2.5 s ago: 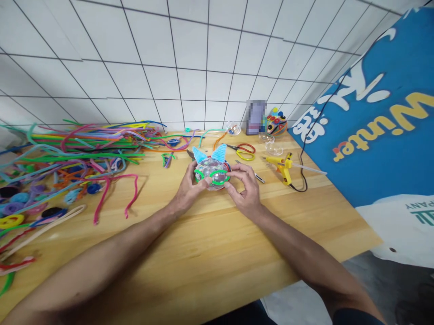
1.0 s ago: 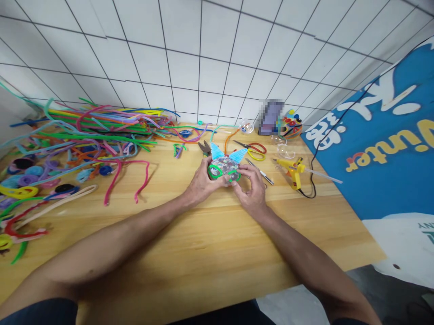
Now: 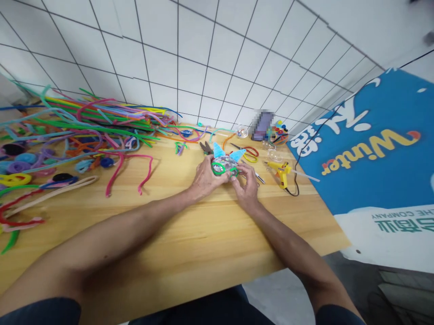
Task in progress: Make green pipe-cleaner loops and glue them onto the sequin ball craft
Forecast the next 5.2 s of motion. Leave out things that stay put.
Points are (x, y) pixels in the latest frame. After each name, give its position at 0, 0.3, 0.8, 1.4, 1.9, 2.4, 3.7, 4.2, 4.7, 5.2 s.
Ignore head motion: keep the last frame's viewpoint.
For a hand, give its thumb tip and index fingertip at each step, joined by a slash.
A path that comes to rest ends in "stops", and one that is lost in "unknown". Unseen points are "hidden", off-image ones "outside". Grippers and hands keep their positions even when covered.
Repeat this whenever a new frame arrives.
right hand: (233, 177)/(235, 168) (233, 177)/(234, 169) (234, 177)/(236, 166) (232, 176)/(234, 168) (236, 176)/(237, 176) (265, 166)/(265, 169) (237, 176)/(238, 181) (253, 170)/(255, 169) (233, 179)/(233, 170) (234, 179)/(234, 170)

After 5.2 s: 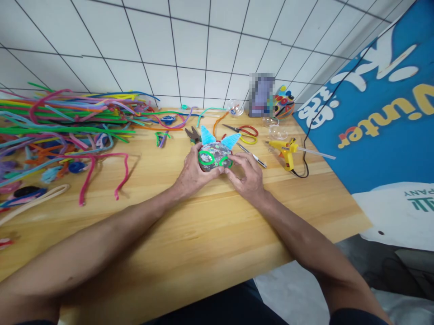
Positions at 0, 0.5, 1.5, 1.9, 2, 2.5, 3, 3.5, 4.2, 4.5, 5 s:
yellow hot glue gun: (287, 149) (287, 149) (291, 145) (270, 145) (263, 145) (260, 150) stops
right hand: (226, 168)/(224, 157) (226, 169)/(224, 158) (283, 148)/(282, 151) (255, 156)/(266, 157) (254, 153)/(259, 151) (257, 157)/(257, 148) (257, 158)/(257, 149) (256, 159)/(257, 151) (259, 158)/(257, 150) stops

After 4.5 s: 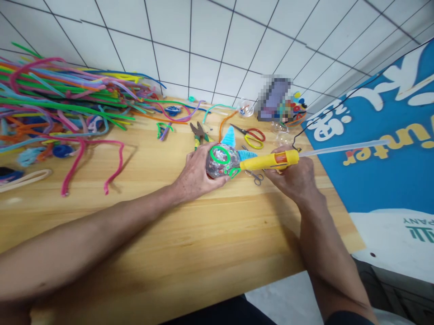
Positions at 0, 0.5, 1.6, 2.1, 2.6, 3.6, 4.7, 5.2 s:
yellow hot glue gun: (273, 161) (273, 161) (373, 149) (309, 171) (308, 170) (310, 173) stops
left hand: (225, 178)/(218, 145) (225, 178)/(218, 145) (225, 176)/(217, 145) (225, 176)/(217, 145) (226, 175)/(218, 145) (225, 171)/(213, 143) (222, 170)/(211, 144) (221, 171)/(211, 144)
right hand: (267, 166)/(265, 157) (267, 166)/(265, 156) (344, 153)/(337, 155) (301, 173)/(305, 173) (304, 180)/(315, 182) (229, 174)/(228, 163) stops

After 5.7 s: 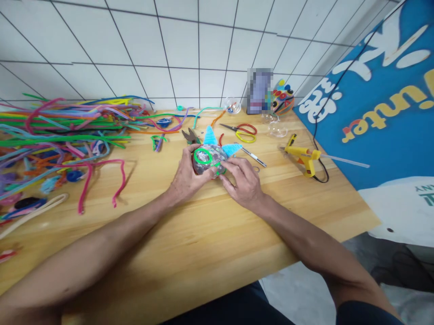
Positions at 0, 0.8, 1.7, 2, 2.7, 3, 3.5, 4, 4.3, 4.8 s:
left hand: (216, 169)/(201, 147) (211, 163)/(196, 146) (214, 168)/(197, 149) (214, 169)/(197, 150) (215, 170)/(198, 150) (206, 160)/(191, 145) (217, 169)/(198, 151) (213, 165)/(196, 149) stops
right hand: (223, 174)/(216, 163) (221, 173)/(221, 165) (223, 173)/(221, 161) (224, 171)/(224, 162) (246, 157)/(246, 166) (234, 165)/(235, 155) (221, 171)/(222, 162) (236, 158)/(234, 160) (236, 157)/(238, 164) (311, 190)/(318, 197)

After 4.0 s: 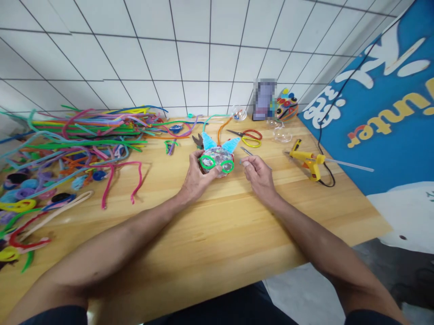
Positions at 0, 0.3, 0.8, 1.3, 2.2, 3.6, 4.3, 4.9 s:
right hand: (242, 161)/(240, 163) (243, 160)/(244, 167) (312, 189)/(321, 197) unknown

